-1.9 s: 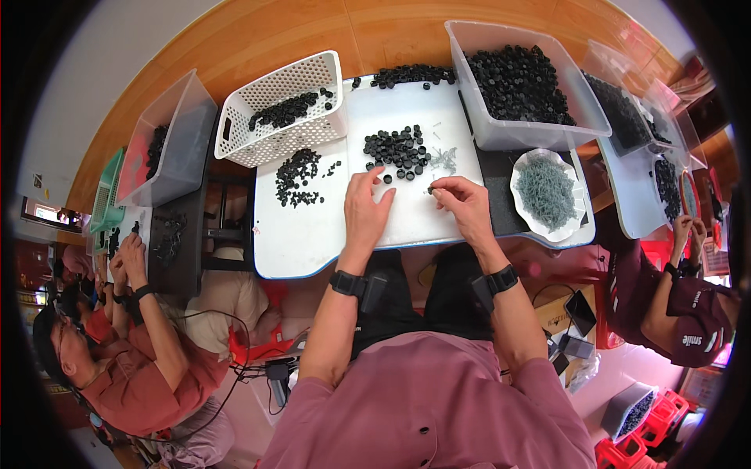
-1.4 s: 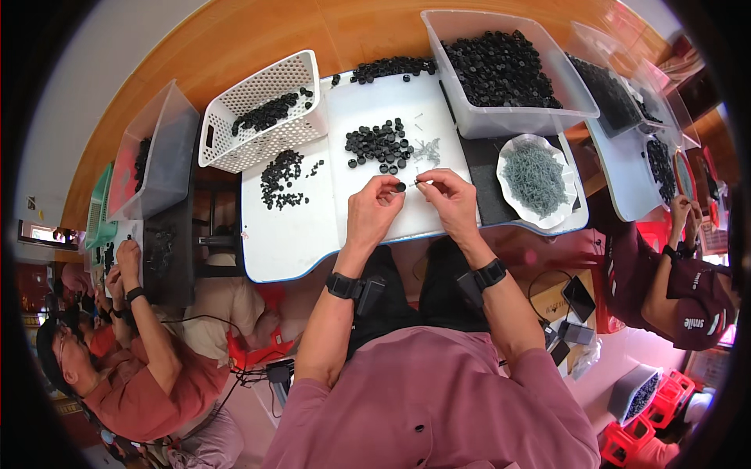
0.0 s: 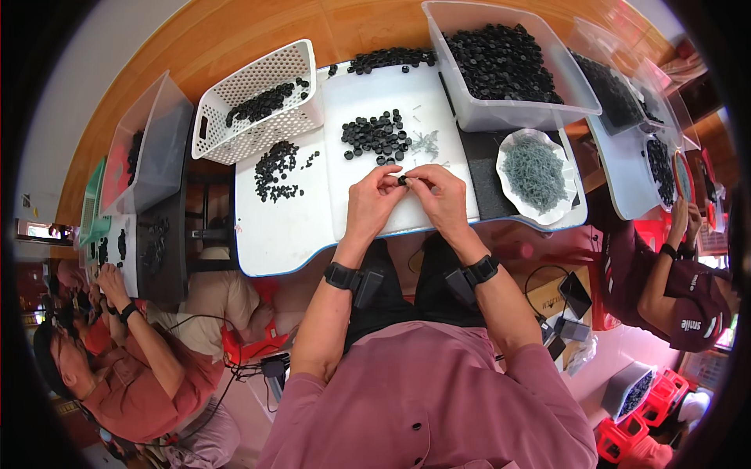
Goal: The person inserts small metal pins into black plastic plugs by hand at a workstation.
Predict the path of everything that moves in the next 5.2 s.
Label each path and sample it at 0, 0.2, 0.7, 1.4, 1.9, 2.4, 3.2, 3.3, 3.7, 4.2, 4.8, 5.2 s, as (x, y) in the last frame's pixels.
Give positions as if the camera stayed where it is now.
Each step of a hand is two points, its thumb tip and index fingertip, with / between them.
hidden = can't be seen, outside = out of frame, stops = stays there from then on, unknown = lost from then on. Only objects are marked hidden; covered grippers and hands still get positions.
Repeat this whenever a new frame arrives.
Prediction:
black plastic cap: (402, 179) (402, 180) (402, 179) (401, 180) (398, 181) (400, 180) (342, 150) (295, 120) hidden hidden hidden hidden
small black plug insert: hidden hidden hidden hidden hidden hidden hidden hidden hidden (344, 134) (397, 178) (398, 179)
small gray metal pin: hidden hidden hidden hidden hidden hidden hidden hidden (416, 162) (412, 166) (402, 174) (403, 176)
left hand: (405, 188)/(399, 173) (405, 189)/(399, 174) (404, 187)/(399, 175) (404, 187)/(397, 178) (401, 187)/(396, 174) (400, 184)/(401, 178) (343, 154)/(336, 144) (304, 127)/(296, 120) (328, 134)/(331, 122) (346, 139)/(337, 131) (401, 183)/(395, 171) (401, 184)/(397, 173)
right hand: (411, 180)/(410, 173) (413, 180)/(410, 173) (412, 181)/(408, 173) (412, 180)/(408, 175) (408, 186)/(404, 181) (411, 185)/(410, 174) (417, 162)/(421, 163) (418, 163)/(420, 162) (422, 164)/(420, 157) (417, 168)/(415, 162) (407, 175)/(407, 168) (407, 176)/(407, 170)

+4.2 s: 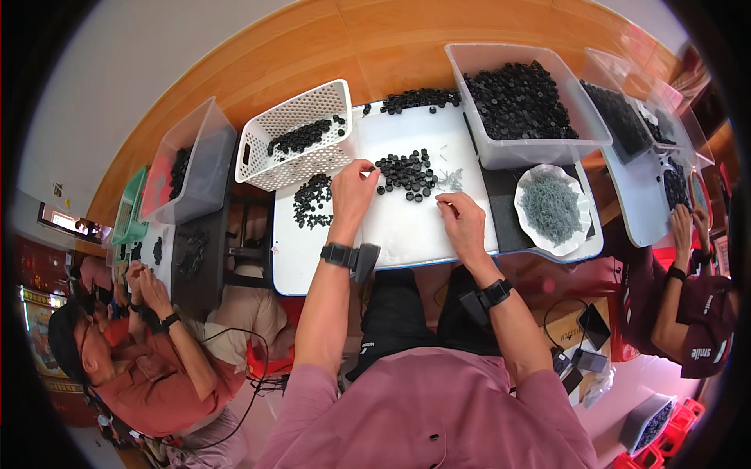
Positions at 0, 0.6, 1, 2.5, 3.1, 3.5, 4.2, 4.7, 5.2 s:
black plastic cap: (410, 196) (410, 196) (410, 196) (410, 196) (410, 194) (420, 208) stops
small black plug insert: (377, 169) (424, 212) (425, 213) (426, 210) (439, 205) (436, 202) (427, 210) hidden hidden
left hand: (379, 174)/(370, 166) (427, 216)/(422, 205) (428, 218)/(424, 207) (428, 217)/(425, 205) (411, 203)/(405, 189) (426, 214)/(419, 201) stops

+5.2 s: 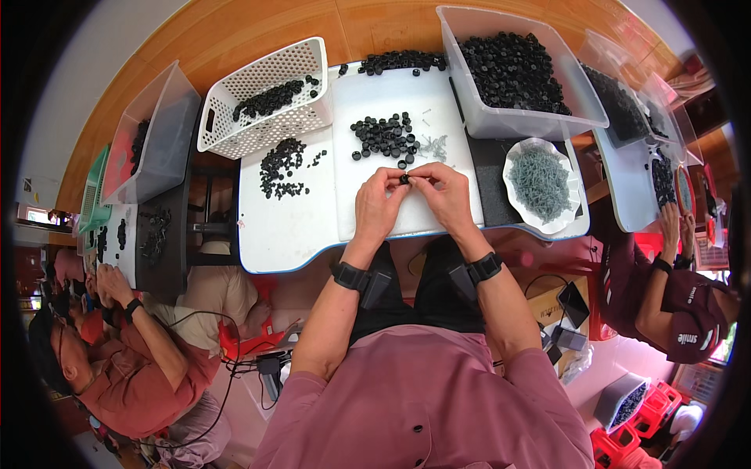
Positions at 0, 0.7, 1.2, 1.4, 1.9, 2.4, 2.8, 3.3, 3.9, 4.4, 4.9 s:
black plastic cap: (404, 179) (400, 180) (399, 180) (401, 179) (404, 178) (398, 176) (347, 134) hidden hidden hidden hidden
left hand: (408, 185)/(401, 175) (405, 185)/(397, 176) (403, 184)/(398, 174) (403, 185)/(400, 174) (404, 183)/(403, 177) (401, 184)/(399, 175) (356, 140)/(346, 126) (357, 153)/(348, 138) (378, 167)/(374, 156) (386, 160)/(387, 149) (403, 183)/(402, 175)
right hand: (414, 179)/(411, 172) (411, 185)/(408, 180) (411, 186)/(406, 180) (410, 185)/(405, 177) (430, 173)/(431, 165) (444, 176)/(450, 174) (440, 175)/(440, 168) (435, 171)/(435, 164) (429, 176)/(431, 172) stops

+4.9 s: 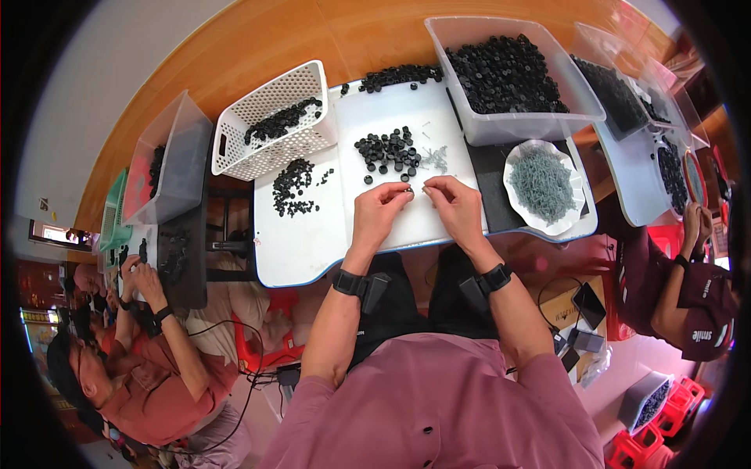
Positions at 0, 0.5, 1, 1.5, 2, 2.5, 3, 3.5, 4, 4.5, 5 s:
black plastic cap: (368, 179) (368, 179) (368, 179) (368, 179) (368, 179) (368, 181) (411, 192) stops
left hand: (407, 196)/(406, 188) (414, 201)/(414, 192) (415, 202)/(412, 192) (416, 198)/(411, 188) (416, 203)/(413, 188) (369, 191)/(365, 175) (415, 197)/(407, 186) stops

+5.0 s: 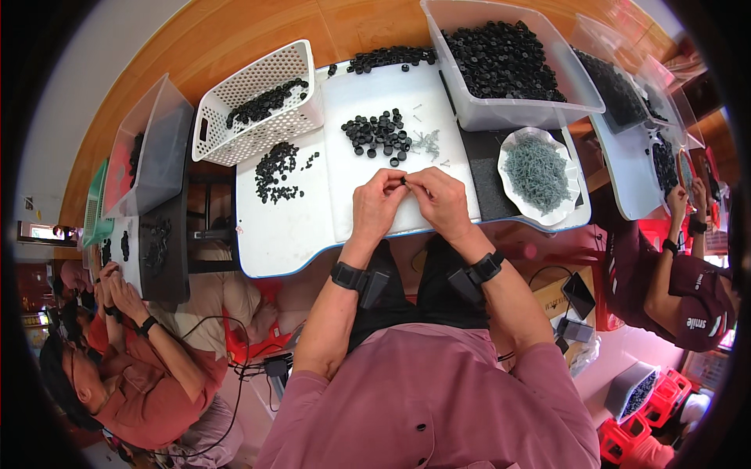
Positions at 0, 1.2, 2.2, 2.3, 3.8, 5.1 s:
small gray metal pin: hidden (446, 164) (423, 160) (424, 161) (425, 164) (406, 179)
left hand: (407, 185)/(402, 175) (403, 181)/(403, 174) (309, 106)/(303, 85) (329, 117)/(326, 96) (377, 151)/(365, 148) (406, 185)/(400, 171)
right hand: (412, 184)/(410, 179) (456, 164)/(456, 161) (430, 165)/(433, 163) (430, 165)/(433, 163) (429, 165)/(430, 161) (412, 180)/(409, 174)

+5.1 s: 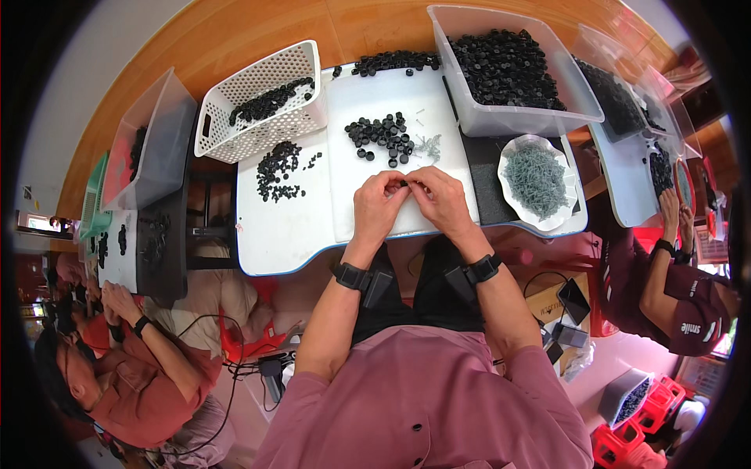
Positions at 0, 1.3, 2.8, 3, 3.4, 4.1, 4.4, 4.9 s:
black plastic cap: (393, 163) (393, 163) (404, 177) stops

